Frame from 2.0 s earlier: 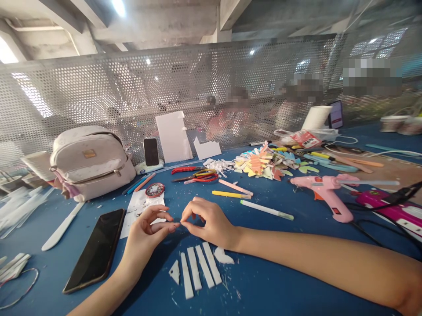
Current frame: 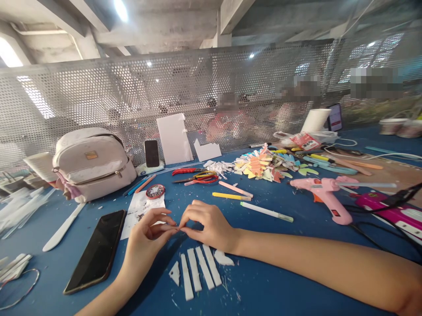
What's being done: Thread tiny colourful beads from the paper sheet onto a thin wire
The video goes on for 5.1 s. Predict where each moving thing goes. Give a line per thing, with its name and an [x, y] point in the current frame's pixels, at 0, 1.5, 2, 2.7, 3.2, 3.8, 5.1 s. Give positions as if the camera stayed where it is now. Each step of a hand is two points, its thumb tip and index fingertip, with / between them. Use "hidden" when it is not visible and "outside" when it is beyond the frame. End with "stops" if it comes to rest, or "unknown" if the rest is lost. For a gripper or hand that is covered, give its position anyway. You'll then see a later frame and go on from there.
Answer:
thin beading wire: [179, 228] [182, 219] [189, 208] [181, 224] [180, 229] stops
left hand: [175, 227]/[168, 214] [176, 228]/[170, 206] [177, 228]/[172, 209] [175, 227]/[169, 211] [176, 230]/[171, 211] [176, 231]/[173, 212] [176, 229]/[170, 204]
right hand: [181, 227]/[183, 229] [186, 212]/[187, 215] [190, 200]/[190, 203] [181, 221]/[184, 224] [180, 227]/[183, 228] stops

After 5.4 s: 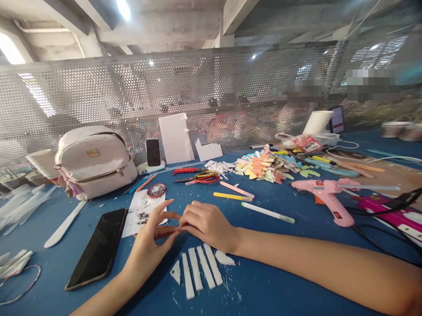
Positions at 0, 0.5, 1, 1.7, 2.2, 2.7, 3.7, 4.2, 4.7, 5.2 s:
thin beading wire: [180, 228] [180, 230] [183, 223] [193, 203] [192, 204] [190, 208] [191, 202] stops
left hand: [177, 228]/[171, 203] [177, 228]/[171, 202] [178, 228]/[172, 199] [177, 227]/[183, 227] [183, 250]/[180, 253] [175, 226]/[174, 232] [176, 232]/[172, 213] stops
right hand: [180, 226]/[183, 227] [180, 229]/[178, 228] [185, 219]/[185, 221] [193, 197]/[194, 201] [192, 199]/[193, 203] [190, 204]/[192, 206] [191, 197]/[196, 201] stops

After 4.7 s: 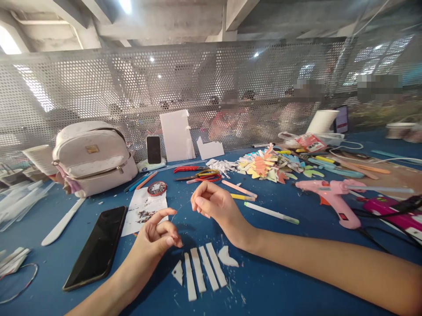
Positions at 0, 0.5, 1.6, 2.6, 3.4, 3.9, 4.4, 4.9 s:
thin beading wire: [194, 203] [194, 203] [196, 200] [182, 232] [182, 233] [181, 237] [188, 211] [184, 234]
left hand: [177, 236]/[175, 213] [177, 235]/[175, 212] [174, 226]/[174, 208] [182, 232]/[173, 211] [182, 231]/[174, 213] [180, 232]/[175, 218] [180, 236]/[181, 228] [178, 235]/[180, 232]
right hand: [194, 198]/[199, 202] [194, 198]/[199, 203] [196, 195]/[198, 197] [183, 228]/[187, 230] [185, 231]/[187, 233] [180, 239]/[183, 236] [188, 207]/[192, 209] [185, 234]/[183, 229]

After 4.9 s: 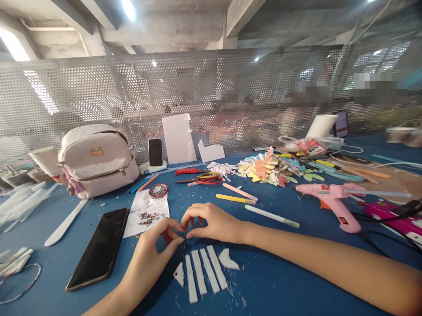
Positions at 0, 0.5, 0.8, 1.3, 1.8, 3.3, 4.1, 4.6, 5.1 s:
thin beading wire: [185, 236] [190, 213] [190, 214] [189, 214] [189, 214] [188, 231] [185, 236] [184, 238] [184, 231]
left hand: [180, 237]/[181, 235] [143, 203]/[144, 205] [147, 205]/[147, 208] [148, 205]/[146, 208] [148, 200]/[146, 204] [180, 230]/[173, 216] [181, 234]/[175, 219] [182, 231]/[178, 222] [183, 231]/[180, 222]
right hand: [186, 237]/[185, 231] [189, 212]/[192, 213] [188, 212]/[191, 214] [189, 213]/[191, 215] [189, 213]/[192, 215] [193, 230]/[195, 232] [191, 234]/[191, 237] [184, 239]/[186, 235] [186, 227]/[189, 227]

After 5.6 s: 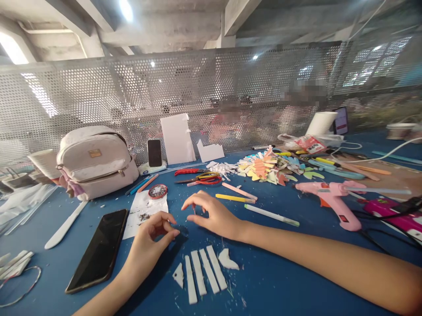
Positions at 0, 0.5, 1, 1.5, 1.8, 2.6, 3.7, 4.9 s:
thin beading wire: [191, 212] [183, 231] [187, 230] stops
left hand: [179, 227]/[175, 225] [181, 230]/[176, 223] [181, 229]/[173, 216] [179, 228]/[171, 215] [180, 229]/[172, 216] stops
right hand: [188, 218]/[185, 213] [185, 229]/[186, 230] [192, 229]/[192, 230] stops

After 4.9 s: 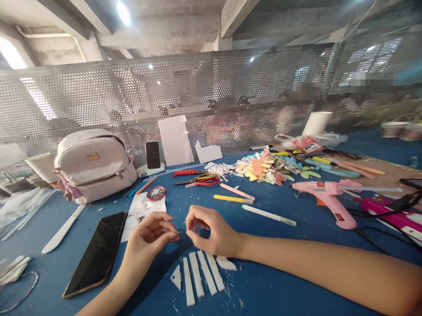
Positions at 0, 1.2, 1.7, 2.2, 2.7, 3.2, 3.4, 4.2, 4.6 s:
thin beading wire: [185, 232] [184, 232] [181, 236] [191, 208] [181, 234] stops
left hand: [176, 229]/[171, 220] [174, 234]/[176, 236] [176, 236]/[177, 235] [181, 243]/[182, 242] [177, 234]/[178, 231] [136, 209]/[135, 212] [140, 212]/[140, 215] [141, 214]/[141, 219] [140, 216]/[139, 220]
right hand: [191, 232]/[191, 232] [189, 233]/[189, 232] [186, 237]/[183, 235] [194, 204]/[194, 206] [182, 233]/[184, 235] [183, 227]/[186, 231] stops

